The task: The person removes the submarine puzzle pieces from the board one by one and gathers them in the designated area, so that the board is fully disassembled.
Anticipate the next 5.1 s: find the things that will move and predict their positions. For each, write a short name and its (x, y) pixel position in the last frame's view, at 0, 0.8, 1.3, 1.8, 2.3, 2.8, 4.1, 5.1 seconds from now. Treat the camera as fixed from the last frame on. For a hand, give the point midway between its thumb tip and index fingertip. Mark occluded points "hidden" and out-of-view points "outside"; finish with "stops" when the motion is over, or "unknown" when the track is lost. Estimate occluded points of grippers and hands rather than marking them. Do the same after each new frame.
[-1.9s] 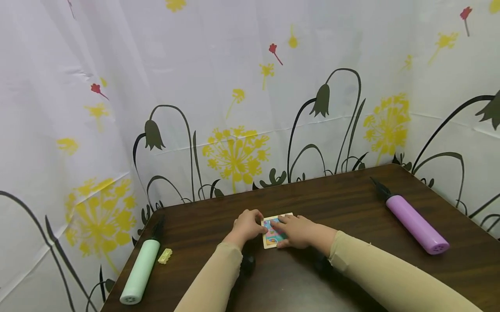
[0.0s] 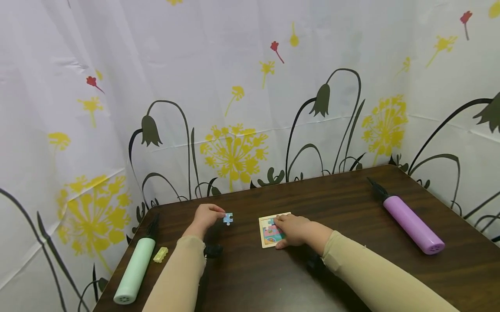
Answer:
blue and lilac corner puzzle piece: (228, 218) (214, 225) (206, 230) stops
light blue edge puzzle piece: (272, 222) (272, 222) (272, 222) (272, 222) (274, 222) (275, 222) (225, 223) (226, 226)

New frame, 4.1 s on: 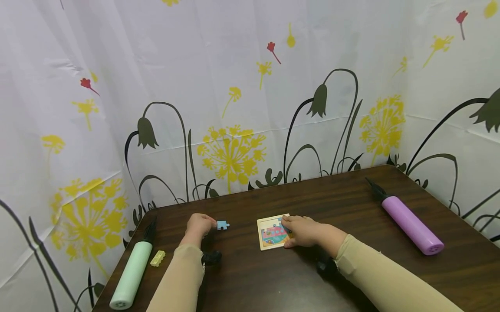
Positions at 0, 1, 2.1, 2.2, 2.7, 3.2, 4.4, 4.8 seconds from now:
light blue corner puzzle piece: (280, 222) (280, 222) (283, 221) (283, 222) (282, 221) (255, 213) hidden hidden
left hand: (207, 222) (253, 217) (270, 223) (270, 223) (269, 221) (243, 215) (250, 225) (254, 231)

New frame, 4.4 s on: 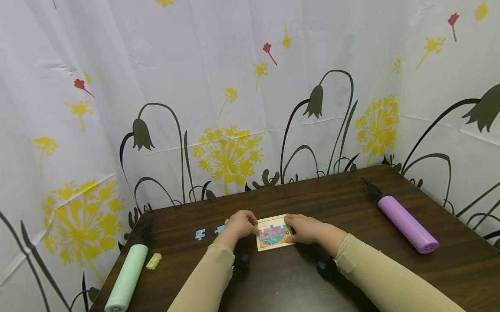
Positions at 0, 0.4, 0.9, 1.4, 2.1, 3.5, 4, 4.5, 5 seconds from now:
pink and blue edge puzzle piece: (263, 233) (263, 233) (263, 234) (262, 233) (263, 229) (201, 251) stops
left hand: (247, 226) (251, 232) (251, 232) (251, 232) (249, 224) (186, 244) (218, 226) (256, 228) (261, 229)
right hand: (275, 229) (274, 229) (264, 245) (263, 251) stops

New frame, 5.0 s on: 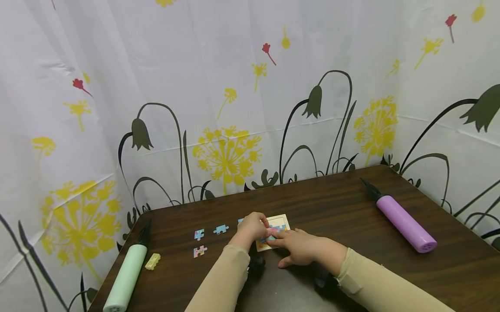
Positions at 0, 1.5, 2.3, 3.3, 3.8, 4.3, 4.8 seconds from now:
pink four-sided interlocking puzzle piece: (271, 231) (256, 225) (221, 246) stops
left hand: (260, 229) (241, 219) (208, 240) (256, 229) (268, 228) stops

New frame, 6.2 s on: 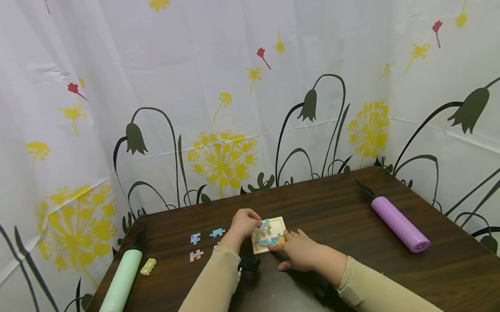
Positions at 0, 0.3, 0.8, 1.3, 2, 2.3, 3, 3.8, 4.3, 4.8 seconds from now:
pink, blue and yellow puzzle piece: (265, 226) (246, 227) (239, 243) stops
orange and blue corner puzzle piece: (260, 244) (260, 244) (260, 244) (260, 244) (261, 244) (260, 243) (227, 242) (191, 275) stops
left hand: (251, 222) (233, 224) (225, 239) (240, 235) (247, 243) (247, 241) (214, 236) (178, 268) (180, 257) (225, 235)

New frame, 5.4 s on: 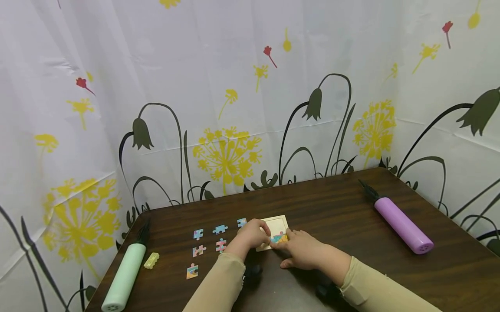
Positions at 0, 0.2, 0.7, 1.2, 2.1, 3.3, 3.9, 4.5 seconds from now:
teal and orange edge puzzle piece: (275, 239) (275, 239) (274, 240) (275, 239) (271, 236) (222, 264) (222, 266) hidden
left hand: (260, 237) (259, 237) (259, 237) (260, 239) (254, 231) (208, 257) (216, 247) (257, 238)

